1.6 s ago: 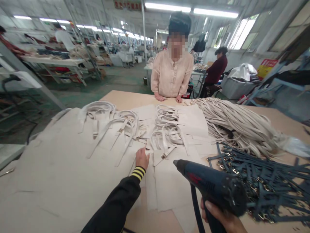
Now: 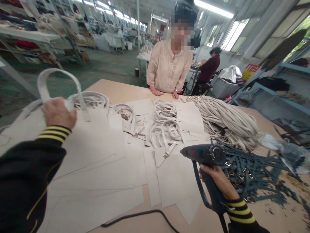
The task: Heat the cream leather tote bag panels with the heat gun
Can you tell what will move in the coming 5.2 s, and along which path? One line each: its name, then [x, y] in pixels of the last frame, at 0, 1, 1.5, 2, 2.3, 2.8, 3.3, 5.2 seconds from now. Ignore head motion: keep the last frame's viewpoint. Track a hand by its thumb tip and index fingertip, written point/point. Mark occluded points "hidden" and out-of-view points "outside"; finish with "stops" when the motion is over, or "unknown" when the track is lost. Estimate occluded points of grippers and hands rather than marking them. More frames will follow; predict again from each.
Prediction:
dark blue heat gun: [206, 157] [216, 231] [262, 211] [207, 180] [187, 174] [208, 157] [219, 160] [177, 151]
cream tote bag panel: [75, 142] [58, 165] [58, 165] hidden hidden hidden hidden hidden
cream tote bag panel: [177, 173] [185, 171] [172, 163] [90, 143] [102, 148] [102, 148] [102, 148] hidden
cream tote bag panel: hidden hidden hidden [186, 212] [186, 212] [194, 190] [188, 190] [104, 164]
left hand: [87, 114]/[85, 117] [161, 173]/[160, 173] [153, 146]/[155, 146] [58, 133]/[55, 126] [142, 181]/[142, 179] [164, 178]/[164, 180] [153, 174]/[154, 176] [157, 174]/[158, 178]
right hand: [201, 164]/[201, 166] outside [247, 220]/[244, 220] [206, 196]/[201, 195] [186, 187]/[186, 190] [204, 167]/[203, 168] [215, 171]/[215, 174] [173, 163]/[172, 164]

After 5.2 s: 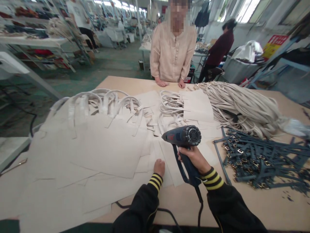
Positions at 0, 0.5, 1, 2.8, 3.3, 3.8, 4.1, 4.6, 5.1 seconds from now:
dark blue heat gun: [183, 138] [230, 165] [209, 163] outside [206, 198] [202, 166] [175, 144] [186, 142] [194, 154]
cream tote bag panel: [175, 165] [181, 182] [172, 183] [175, 168] [157, 157] [110, 121] stops
cream tote bag panel: hidden hidden hidden hidden [170, 177] [170, 177] [170, 177] [174, 171] [165, 182]
left hand: [166, 160]/[167, 164] [161, 179]/[159, 183] [150, 179]/[152, 180] [155, 170]/[150, 165] [151, 128]/[151, 126] [98, 127]/[96, 125] [154, 164]/[155, 165] [159, 160]/[161, 162] [140, 172]/[141, 167]
right hand: [179, 149]/[179, 150] [224, 179]/[221, 182] [205, 177]/[205, 179] outside unknown

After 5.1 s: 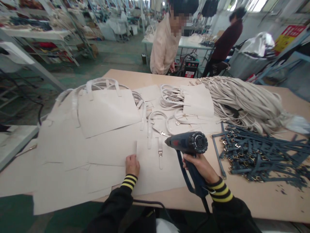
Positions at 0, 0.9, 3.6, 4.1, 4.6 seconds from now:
dark blue heat gun: [188, 144] [220, 169] hidden [209, 162] [188, 154]
cream tote bag panel: [159, 168] [165, 165] [138, 162] [127, 170] [120, 171]
left hand: [138, 160]/[139, 156] [142, 158]/[140, 154] [157, 128]/[162, 126] [127, 140]/[119, 130] [122, 137]/[120, 136]
right hand: [184, 155]/[184, 157] [216, 183]/[219, 189] unknown

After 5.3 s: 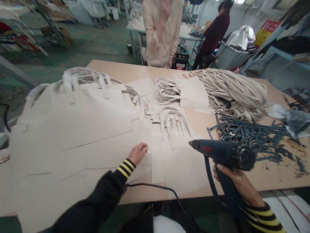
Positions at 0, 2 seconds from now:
dark blue heat gun: [224, 155] [215, 138]
cream tote bag panel: [185, 165] [86, 133]
left hand: [152, 153]/[153, 156] [97, 133]/[95, 126]
right hand: [217, 165]/[214, 164] [207, 147]/[207, 149]

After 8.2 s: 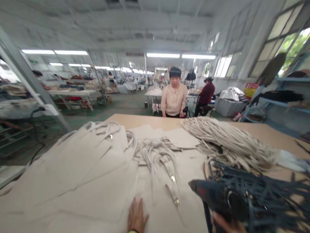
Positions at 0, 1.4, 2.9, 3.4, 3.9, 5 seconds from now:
dark blue heat gun: [219, 197] [157, 205] hidden [202, 160] [192, 160] outside
cream tote bag panel: hidden outside [176, 229] [135, 191] [108, 166] hidden
cream tote bag panel: hidden hidden hidden [166, 183] [166, 183] [173, 189]
left hand: [144, 212]/[145, 196] outside [150, 203]/[148, 194] unknown
right hand: [216, 205]/[213, 207] [149, 224]/[152, 224] unknown

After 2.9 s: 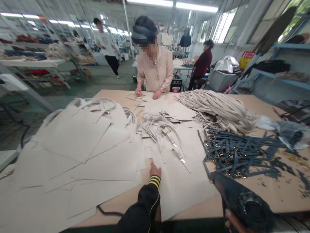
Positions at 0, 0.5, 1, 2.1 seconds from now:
dark blue heat gun: hidden [208, 129] [198, 130] [222, 184]
cream tote bag panel: [184, 181] [145, 161] [112, 144] hidden
cream tote bag panel: hidden [172, 152] [172, 152] [179, 156]

